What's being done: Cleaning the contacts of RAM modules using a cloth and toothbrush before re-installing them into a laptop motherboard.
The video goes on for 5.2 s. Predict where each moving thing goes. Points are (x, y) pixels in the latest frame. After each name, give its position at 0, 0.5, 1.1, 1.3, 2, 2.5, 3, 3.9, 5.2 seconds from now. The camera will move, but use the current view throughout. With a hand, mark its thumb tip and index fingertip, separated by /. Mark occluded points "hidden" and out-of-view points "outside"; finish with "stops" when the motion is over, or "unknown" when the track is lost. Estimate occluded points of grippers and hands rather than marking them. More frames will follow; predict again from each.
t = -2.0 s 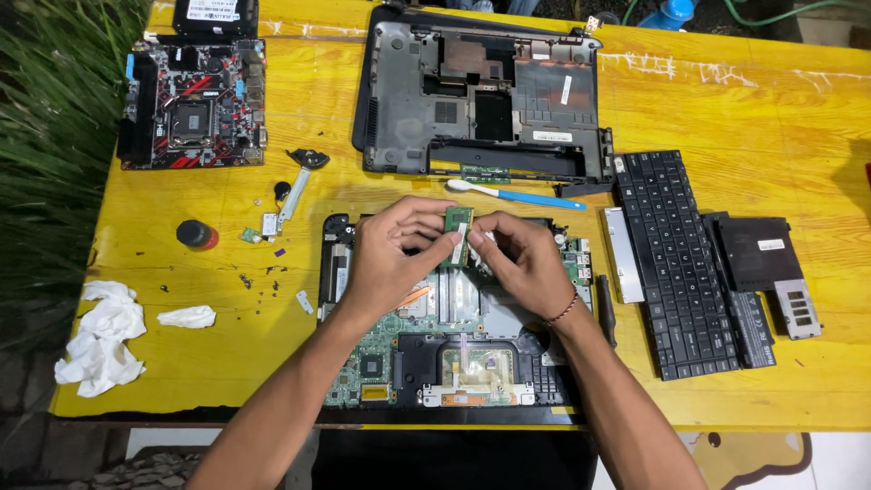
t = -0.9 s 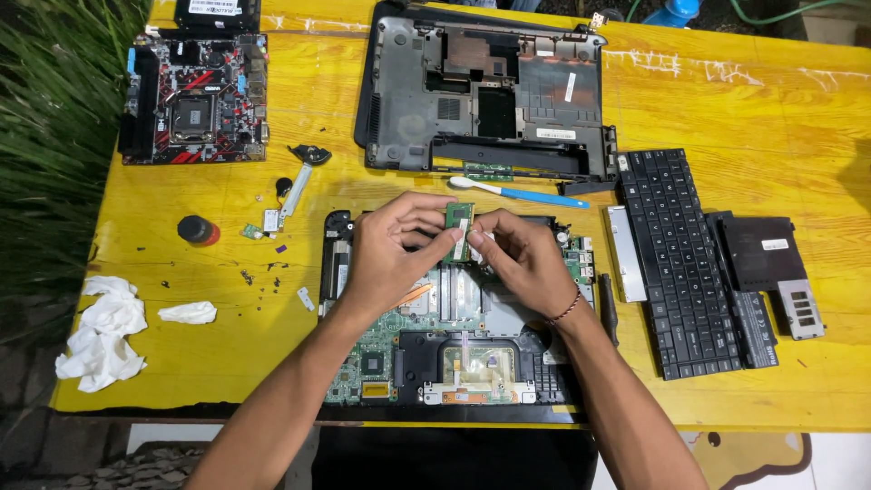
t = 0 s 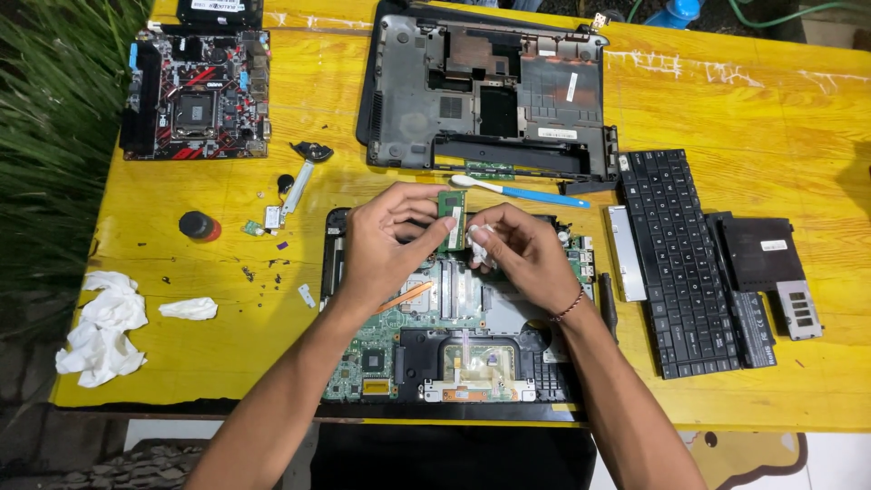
green RAM module: (452, 222) (457, 226) (449, 219) (451, 219) (437, 206) (455, 217) (464, 216) (462, 216) (469, 237)
left hand: (448, 222)/(442, 187) (456, 226)/(450, 195) (449, 220)/(440, 187) (449, 220)/(439, 185) (431, 207)/(420, 173) (452, 222)/(433, 184) (454, 227)/(448, 203) (444, 216)/(438, 173) (453, 239)/(454, 201)
right hand: (474, 236)/(467, 227) (469, 239)/(464, 243) (465, 242)/(461, 247) (469, 238)/(465, 244) (484, 222)/(478, 230) (503, 214)/(484, 215) (477, 231)/(489, 227) (472, 243)/(488, 210) (467, 271)/(476, 203)

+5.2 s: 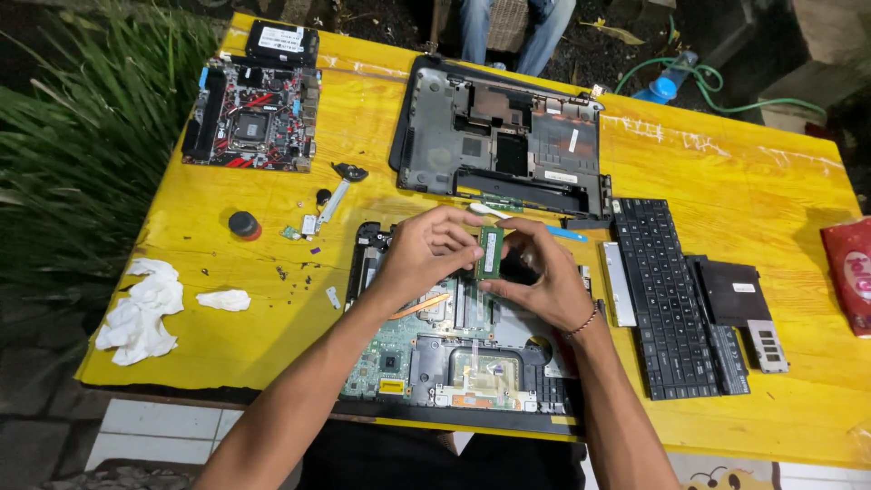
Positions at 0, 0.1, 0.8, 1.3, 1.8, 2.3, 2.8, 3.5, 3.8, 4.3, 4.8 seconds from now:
green RAM module: (490, 253) (489, 253) (464, 240) (448, 233) (443, 254) stops
small white tissue wad: hidden hidden (594, 225) (606, 260) (600, 267) stops
blue and white toothbrush: (529, 223) (529, 223) (529, 223) (529, 223) (524, 223) (530, 311) (527, 291) (528, 319) (529, 297) stops
left hand: (478, 253)/(479, 222) (476, 255)/(477, 223) (462, 238)/(474, 213) (469, 242)/(459, 203) (457, 256)/(456, 255) (456, 261)/(456, 259) stops
right hand: (485, 285)/(499, 224) (484, 284)/(501, 222) (590, 227)/(574, 202) (583, 264)/(600, 246) (528, 228)/(525, 224) (533, 321)/(521, 309) (534, 305)/(527, 300) (530, 329)/(529, 331) (534, 303)/(527, 302) stops

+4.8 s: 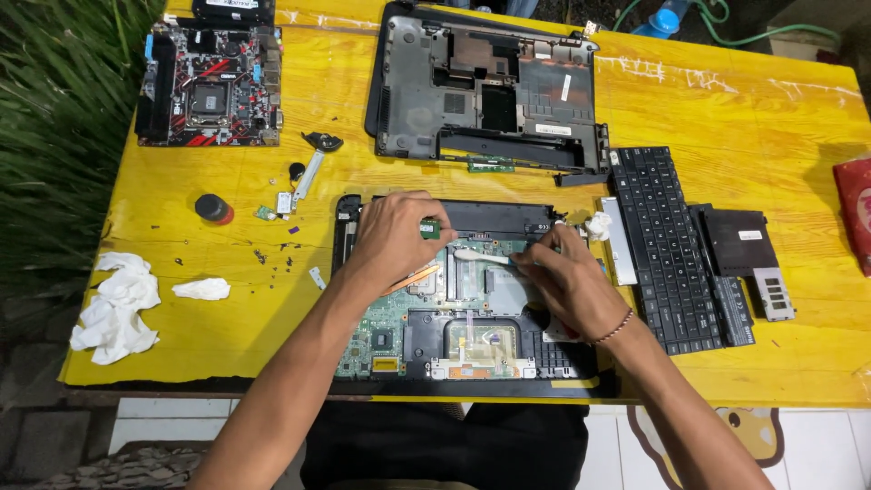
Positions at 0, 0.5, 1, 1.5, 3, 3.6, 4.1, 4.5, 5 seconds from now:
blue and white toothbrush: (523, 263) (522, 268) (536, 273) (529, 284) (529, 294) (527, 290) (531, 285) (535, 273) (526, 269)
right hand: (527, 271)/(522, 271) (530, 278)/(522, 277) (537, 287)/(529, 287) (544, 297)/(532, 298) (545, 325)/(529, 306) (540, 302)/(526, 302) (545, 298)/(531, 299) (548, 289)/(533, 284) (540, 285)/(522, 279)

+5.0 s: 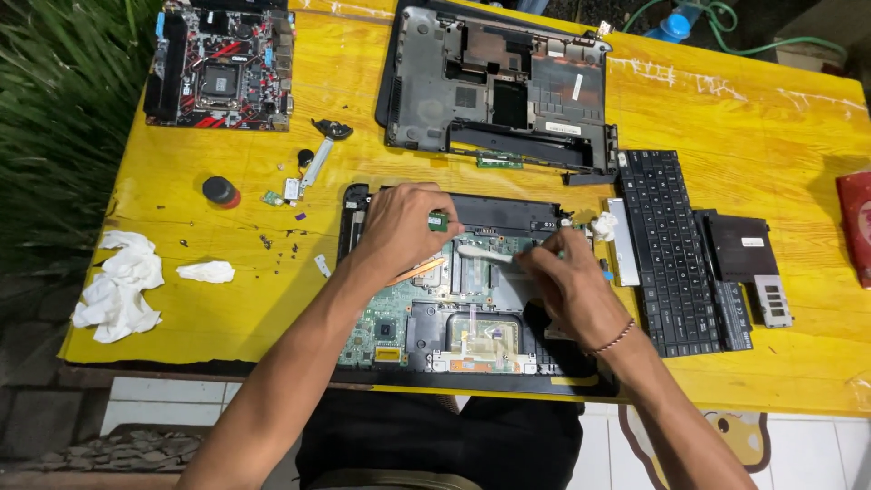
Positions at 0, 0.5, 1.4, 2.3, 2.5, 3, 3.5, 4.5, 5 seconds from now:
green RAM module: (434, 220) (434, 222) (435, 222) (436, 222) (436, 222) (436, 221) (435, 221) (415, 194) (414, 194)
blue and white toothbrush: (532, 263) (534, 265) (542, 259) (550, 262) (540, 279) (545, 292) (539, 297) (542, 297) (536, 284)
left hand: (451, 225)/(447, 229) (450, 226)/(448, 231) (449, 226)/(447, 231) (449, 226)/(445, 231) (450, 228)/(445, 231) (450, 227)/(445, 231) (450, 227)/(446, 231) (431, 182)/(433, 195) (428, 181)/(433, 170)
right hand: (544, 280)/(526, 274) (548, 285)/(533, 280) (554, 279)/(544, 273) (555, 277)/(544, 273) (542, 295)/(531, 293) (550, 303)/(538, 305) (543, 309)/(527, 308) (547, 307)/(533, 303) (543, 294)/(527, 288)

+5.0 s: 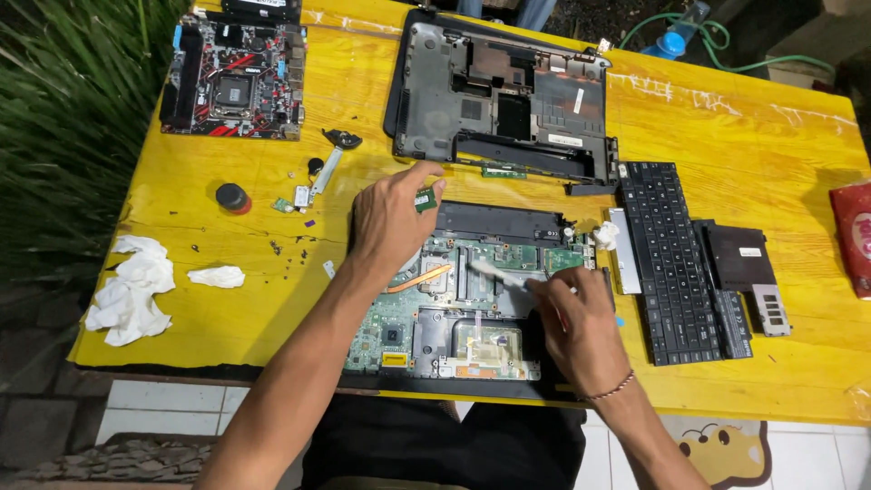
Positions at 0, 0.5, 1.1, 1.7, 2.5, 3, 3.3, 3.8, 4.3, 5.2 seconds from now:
green RAM module: (423, 200) (429, 209) (434, 215) (434, 216) (433, 211) (441, 190) (464, 191) (486, 216) (491, 219) (504, 223)
blue and white toothbrush: (542, 290) (539, 286) (536, 284) (546, 283) (575, 255) (528, 193) (523, 199) stops
left hand: (437, 188)/(442, 178) (451, 208)/(449, 203) (448, 217)/(447, 216) (449, 217)/(446, 218) (448, 207)/(450, 211) (469, 203)/(464, 170) (454, 202)/(455, 153) (474, 220)/(475, 168) (479, 224)/(483, 195) (514, 274)/(511, 190)
right hand: (548, 300)/(533, 294) (545, 298)/(530, 291) (541, 296)/(528, 287) (551, 291)/(536, 287) (578, 274)/(570, 260) (532, 200)/(530, 190) (521, 204)/(519, 192) (496, 256)/(509, 182) (489, 257)/(500, 187) (509, 219)/(510, 223)

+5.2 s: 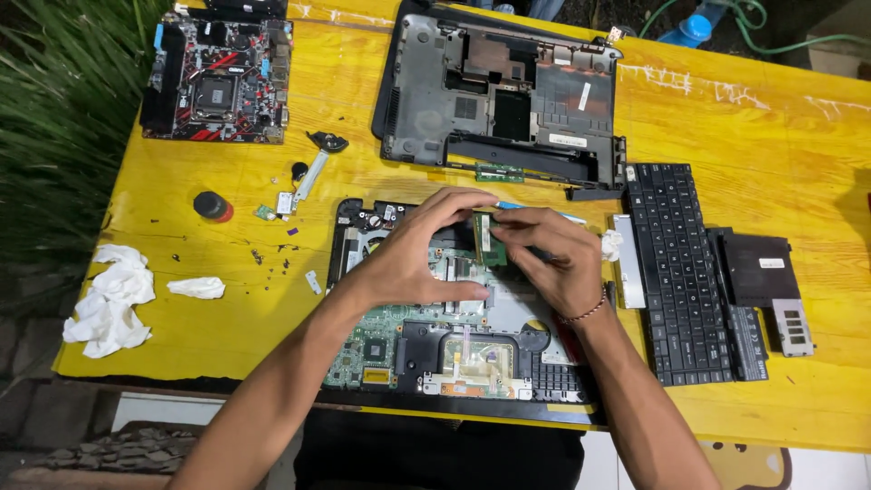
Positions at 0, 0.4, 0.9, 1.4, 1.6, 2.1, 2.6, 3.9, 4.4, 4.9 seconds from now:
green RAM module: (489, 240) (482, 240) (483, 241) (483, 269) (478, 278) (478, 287) stops
left hand: (492, 301)/(496, 205) (481, 276)/(484, 201) (476, 279)/(490, 205) (475, 253)/(476, 220) (463, 254)/(462, 252) (455, 256)/(452, 261) stops
right hand: (495, 236)/(494, 240) (503, 259)/(502, 204) (492, 275)/(497, 209) (493, 302)/(490, 237) (490, 315)/(478, 248) (485, 327)/(473, 258) (485, 325)/(476, 264) (485, 327)/(473, 264) (485, 326)/(473, 261) (482, 324)/(471, 254)

